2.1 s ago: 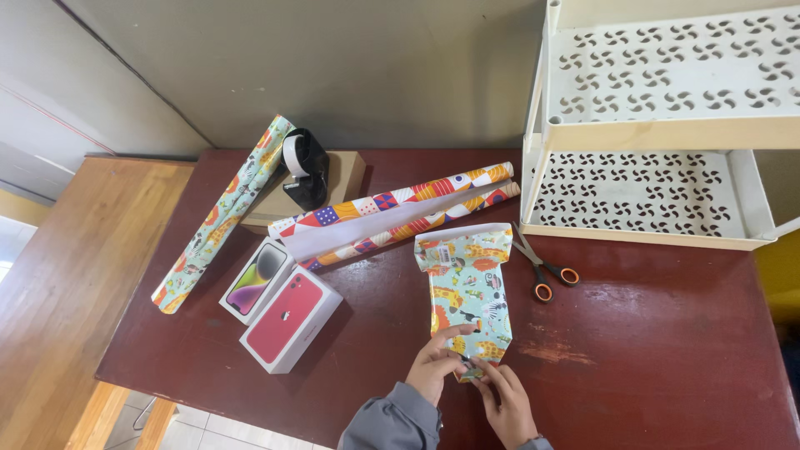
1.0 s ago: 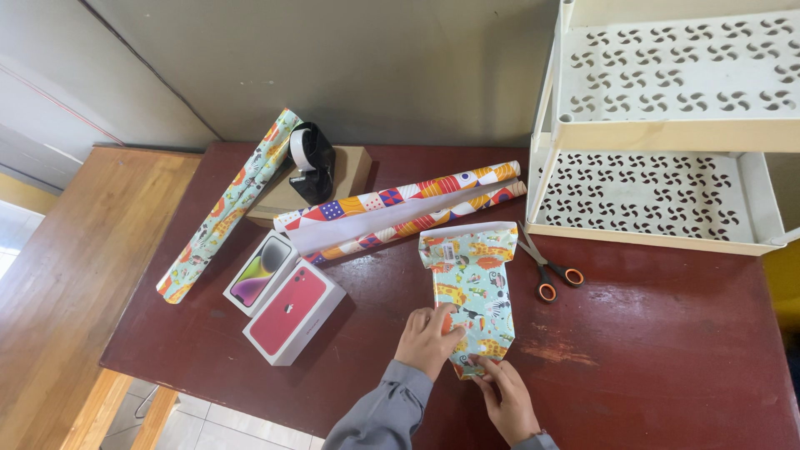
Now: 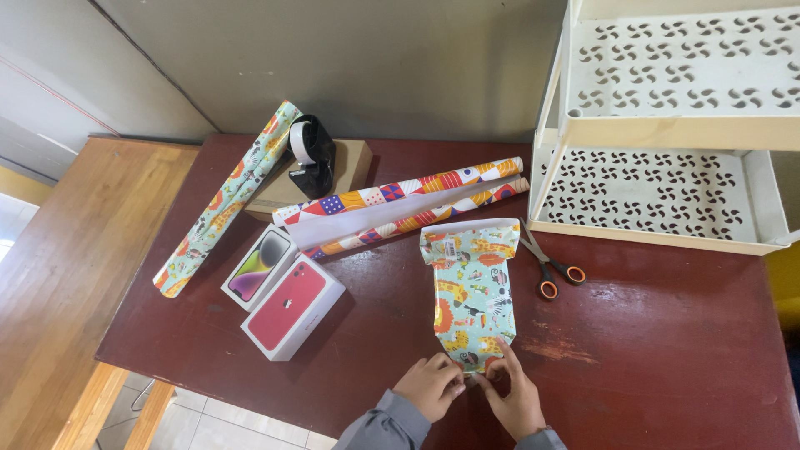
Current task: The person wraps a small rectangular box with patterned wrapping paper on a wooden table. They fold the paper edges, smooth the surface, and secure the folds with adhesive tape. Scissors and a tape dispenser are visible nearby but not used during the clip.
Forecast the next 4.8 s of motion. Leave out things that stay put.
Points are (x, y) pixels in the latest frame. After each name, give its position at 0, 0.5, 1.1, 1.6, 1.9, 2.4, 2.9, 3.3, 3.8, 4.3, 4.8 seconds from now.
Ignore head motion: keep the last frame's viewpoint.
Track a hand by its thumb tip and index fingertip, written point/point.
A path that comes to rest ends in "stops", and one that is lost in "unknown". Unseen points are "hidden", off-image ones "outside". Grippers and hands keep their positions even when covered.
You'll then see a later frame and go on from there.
left hand: (461, 390)/(457, 384) (464, 376)/(465, 369) (454, 375)/(463, 365) (455, 375)/(462, 365) (457, 376)/(459, 365) (457, 366)/(455, 366) (467, 366)/(457, 369) (459, 369)/(461, 370) (465, 369)/(468, 375) (460, 369)/(464, 369) (465, 370)/(467, 368)
right hand: (480, 380)/(503, 336) (489, 393)/(522, 334) (483, 380)/(520, 332) (482, 374)/(520, 333) (481, 373)/(517, 334) (481, 372)/(513, 340) (484, 369)/(527, 347) (486, 368)/(514, 347) (479, 365)/(506, 350) (483, 373)/(510, 348) (484, 370)/(512, 358)

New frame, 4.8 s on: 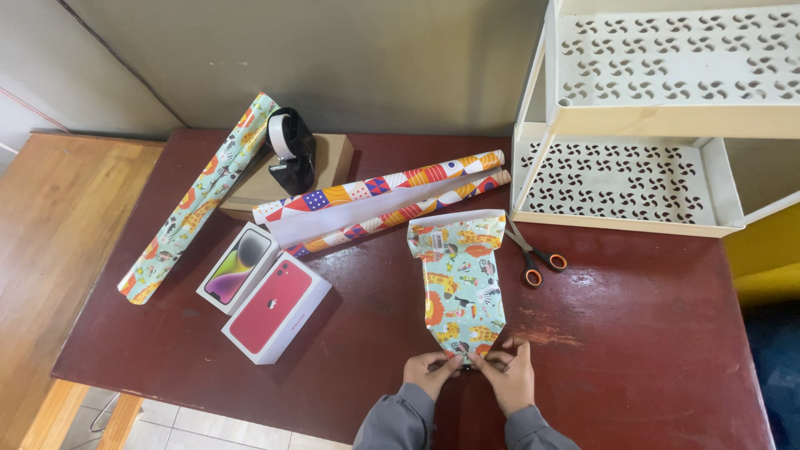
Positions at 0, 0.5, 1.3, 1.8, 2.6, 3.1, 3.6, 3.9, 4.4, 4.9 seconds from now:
left hand: (457, 359)/(459, 357) (457, 364)/(459, 363) (457, 361)/(461, 360) (454, 358)/(460, 360) (453, 359)/(456, 362) (453, 368)/(448, 373) (452, 366)/(457, 366) stops
right hand: (476, 357)/(502, 345) (476, 359)/(504, 328) (472, 355)/(502, 332) (473, 351)/(498, 333) (470, 355)/(505, 339) (464, 362)/(503, 343) (474, 364)/(503, 345) (485, 364)/(502, 342) (492, 356)/(500, 343) (494, 347)/(526, 330)

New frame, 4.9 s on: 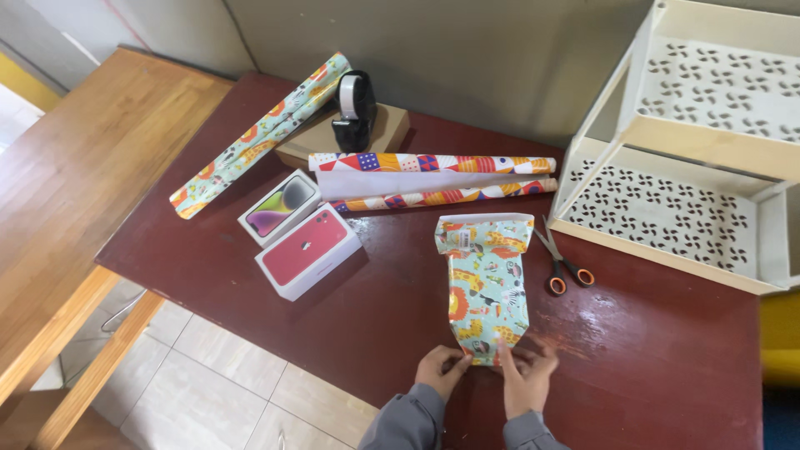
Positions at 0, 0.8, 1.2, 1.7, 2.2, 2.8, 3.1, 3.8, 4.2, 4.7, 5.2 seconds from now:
box wrapped in mint animal-print paper: (486, 288) (461, 276) (372, 258) (332, 281) (372, 283) (440, 297) (475, 321) (493, 318) (479, 308) (474, 311) (474, 312)
left hand: (469, 360)/(464, 358) (426, 343)/(433, 338) (315, 272)/(367, 236) (248, 296)/(305, 245) (295, 286)/(335, 259) (281, 295)/(303, 266) (389, 312)/(379, 296) (417, 298)/(414, 297) (427, 305)/(424, 293) (411, 276)/(417, 281) (424, 255)/(426, 256)
right hand: (502, 345)/(536, 338) (463, 317)/(493, 228) (374, 327)/(406, 186) (388, 274)/(390, 250) (411, 294)/(413, 266) (488, 308)/(480, 262) (515, 327)/(503, 282) (545, 331)/(537, 295) (487, 357)/(517, 292) (482, 354)/(506, 275) (472, 358)/(509, 274)

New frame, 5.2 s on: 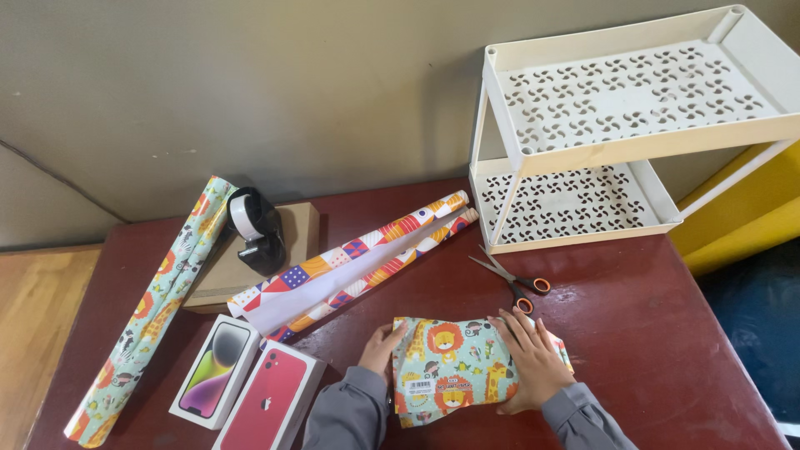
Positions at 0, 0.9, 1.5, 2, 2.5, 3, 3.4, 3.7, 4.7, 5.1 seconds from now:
box wrapped in mint animal-print paper: (475, 364) (477, 363) (478, 357) (476, 357) (473, 357) (476, 356) (474, 362) (475, 364) (480, 351) (492, 349)
left hand: (401, 327)/(402, 325) (401, 371)/(404, 365) (412, 401)/(410, 388) (463, 425)/(457, 403) (462, 416)/(436, 381) (456, 408)/(415, 392) (423, 422)/(412, 408) (424, 427)/(415, 413) (432, 429)/(429, 413) (433, 410)/(429, 391)
right hand: (498, 416)/(490, 317) (495, 417)/(492, 316) (497, 408)/(491, 314) (494, 404)/(490, 312) (499, 403)/(490, 314) (503, 405)/(492, 314) (505, 407)/(486, 316) (528, 363)/(529, 292) (564, 318)/(559, 316) (580, 311)/(573, 316)

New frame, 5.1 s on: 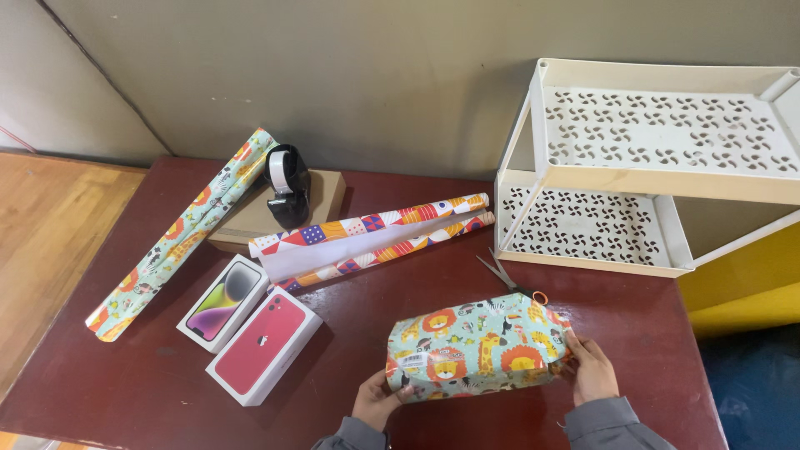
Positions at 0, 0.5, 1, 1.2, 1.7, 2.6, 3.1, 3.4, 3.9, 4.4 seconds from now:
box wrapped in mint animal-print paper: (478, 349) (476, 363) (478, 367) (478, 367) (481, 365) (476, 363) (473, 361) (475, 361) (472, 364) (481, 385)
left hand: (409, 390)/(409, 373) (417, 413)/(417, 396) (399, 389)/(394, 357) (417, 368)/(406, 341) (475, 385)/(456, 343) (460, 362)/(435, 322) (465, 367)/(450, 331) (471, 367)/(447, 330) (426, 354)/(417, 320) (441, 371)/(429, 357)
right hand: (571, 333)/(563, 337) (545, 357)/(542, 352) (485, 353)/(509, 318) (483, 357)/(506, 319) (494, 354)/(506, 320) (490, 353)/(503, 320) (489, 349)/(501, 318) (488, 350)/(501, 318) (489, 352)/(501, 319) (488, 365)/(485, 322)

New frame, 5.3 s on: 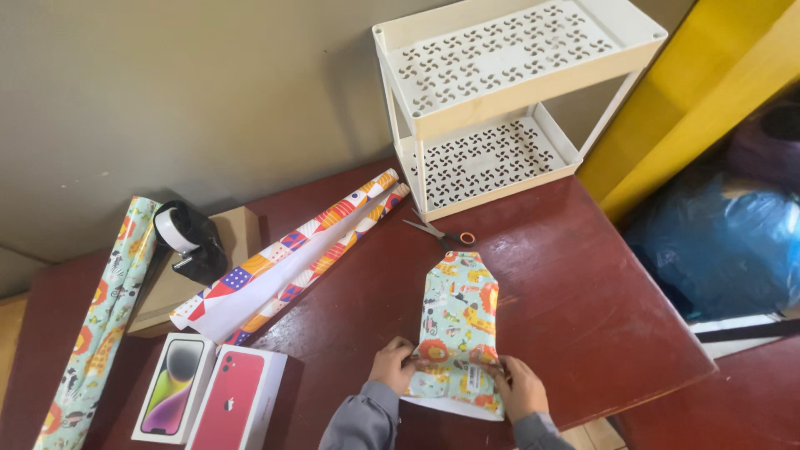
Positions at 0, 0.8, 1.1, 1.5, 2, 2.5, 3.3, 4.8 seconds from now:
left hand: (427, 363)/(413, 354) (428, 388)/(427, 367) (418, 407)/(430, 380) (400, 406)/(416, 389) (398, 415)/(406, 399) (410, 406)/(412, 400) (414, 393)/(413, 389) (429, 398)/(422, 392)
right hand: (489, 367)/(499, 359) (472, 392)/(514, 362) (466, 423)/(469, 389) (483, 431)/(476, 398) (502, 422)/(490, 401) (518, 403)/(506, 392) (504, 394)/(509, 382) (513, 386)/(515, 380)

